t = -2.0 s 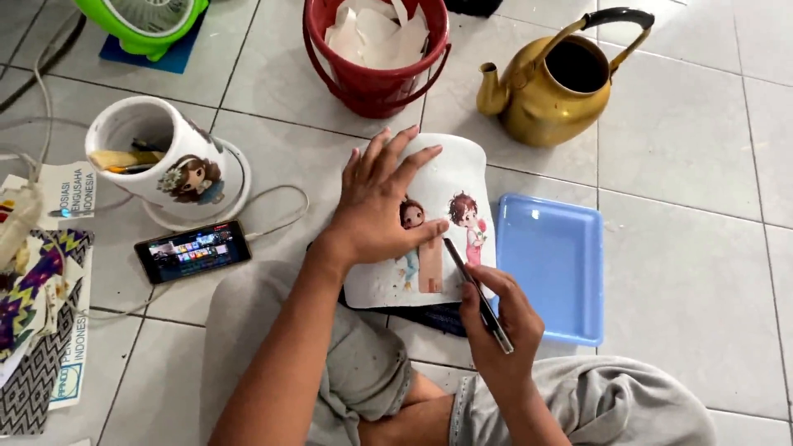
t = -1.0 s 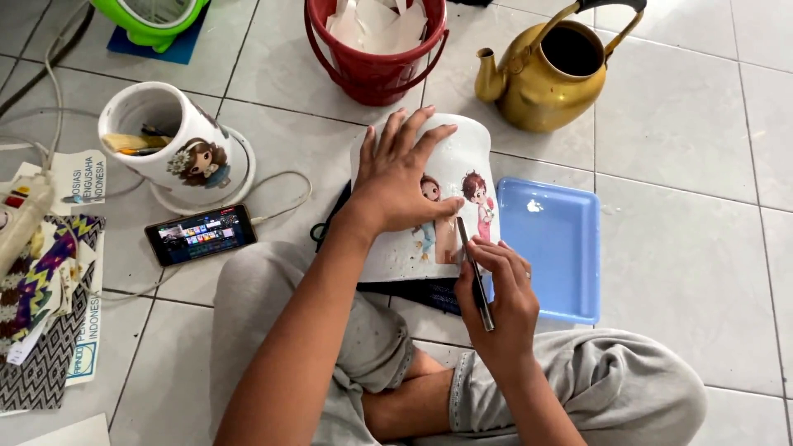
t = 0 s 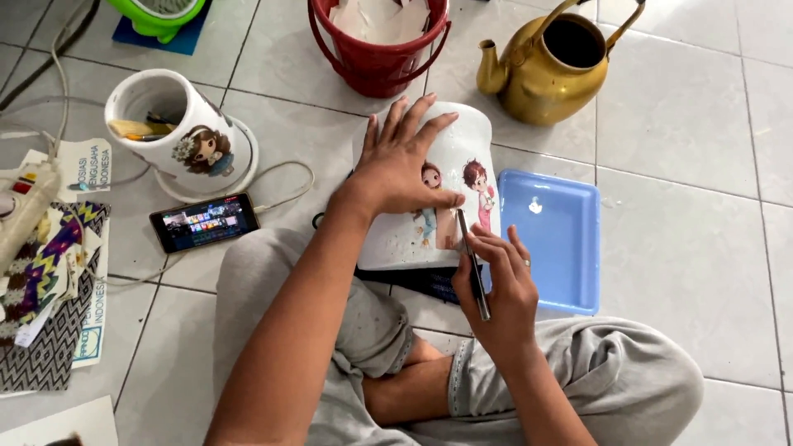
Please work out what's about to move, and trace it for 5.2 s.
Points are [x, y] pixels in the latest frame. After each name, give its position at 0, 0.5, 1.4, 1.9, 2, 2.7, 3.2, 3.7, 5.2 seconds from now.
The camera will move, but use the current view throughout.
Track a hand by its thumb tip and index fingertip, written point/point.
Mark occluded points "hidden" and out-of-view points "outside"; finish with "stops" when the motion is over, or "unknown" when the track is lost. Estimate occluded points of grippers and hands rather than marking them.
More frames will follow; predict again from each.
white pot with girl and boy decals: [426, 188] [427, 187] [427, 189] [427, 189] [426, 188] [426, 188] [428, 192] [416, 193] [409, 191]
slim metal craft knife: [473, 264] [475, 269] [479, 288] [478, 297] [478, 299] [478, 311] [490, 325] [560, 186] [482, 199]
left hand: [460, 204]/[456, 116] [460, 205]/[457, 116] [457, 207]/[458, 118] [461, 205]/[455, 117] [461, 205]/[455, 117] [460, 205]/[454, 116] [458, 208]/[453, 120] [437, 162]/[436, 111] [411, 180]/[396, 97]
right hand: [460, 259]/[465, 241] [464, 264]/[466, 246] [470, 280]/[470, 263] [471, 290]/[472, 280] [470, 291]/[472, 282] [471, 303]/[472, 292] [487, 310]/[476, 303] [545, 189]/[542, 172] [464, 194]/[475, 201]

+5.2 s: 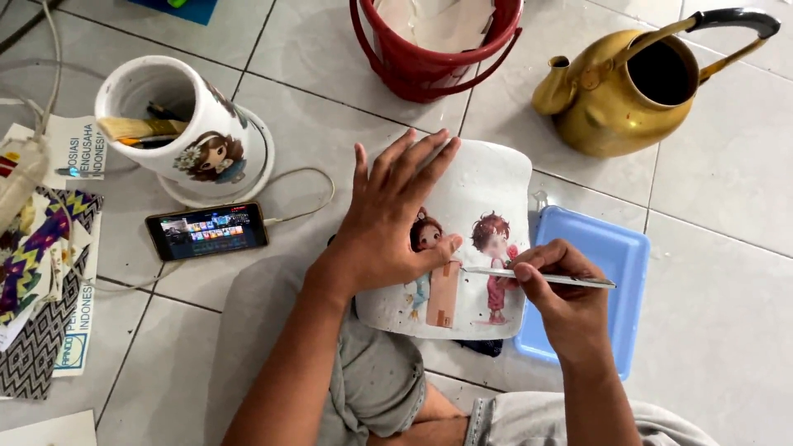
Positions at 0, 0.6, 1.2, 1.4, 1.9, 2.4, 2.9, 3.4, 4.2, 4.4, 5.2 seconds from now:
slim metal craft knife: [539, 276] [542, 275] [541, 281] [543, 284] [545, 291] [546, 294] [572, 283] [593, 292] [492, 369] [498, 364] [567, 362]
left hand: [457, 243]/[456, 143] [459, 245]/[456, 143] [459, 246]/[456, 145] [459, 246]/[455, 145] [454, 232]/[455, 145] [444, 327]/[475, 303] [458, 318]/[488, 290] [447, 360]/[465, 334] [395, 436]/[402, 407] outside/[400, 416] [366, 436]/[369, 427]
right hand: [517, 266]/[529, 275] [526, 263]/[536, 276] [522, 266]/[534, 281] [522, 269]/[535, 284] [523, 276]/[538, 287] [524, 282]/[534, 291] [563, 269]/[558, 282] [587, 275]/[584, 288] [471, 357]/[456, 350] [481, 347]/[472, 352] [515, 348]/[539, 339]

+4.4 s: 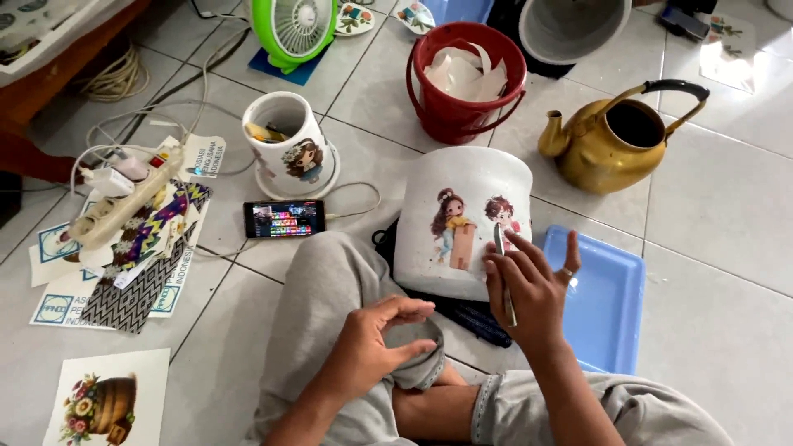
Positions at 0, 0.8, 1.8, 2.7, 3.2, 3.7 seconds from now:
white pot with girl and boy decals: [463, 223] [463, 223] [478, 223] [477, 214] stops
slim metal craft knife: [506, 275] [556, 278] [534, 265] [606, 253] [607, 241] [622, 253]
left hand: [435, 344]/[434, 308] [407, 328]/[410, 318] [418, 340]/[419, 324] [468, 168]/[470, 160] [460, 54]/[474, 48] [427, 168]/[417, 180]
right hand: [493, 260]/[487, 269] [519, 272]/[535, 263] [502, 282]/[511, 250] [589, 250]/[585, 229] [592, 235]/[585, 219] [600, 235]/[582, 233]

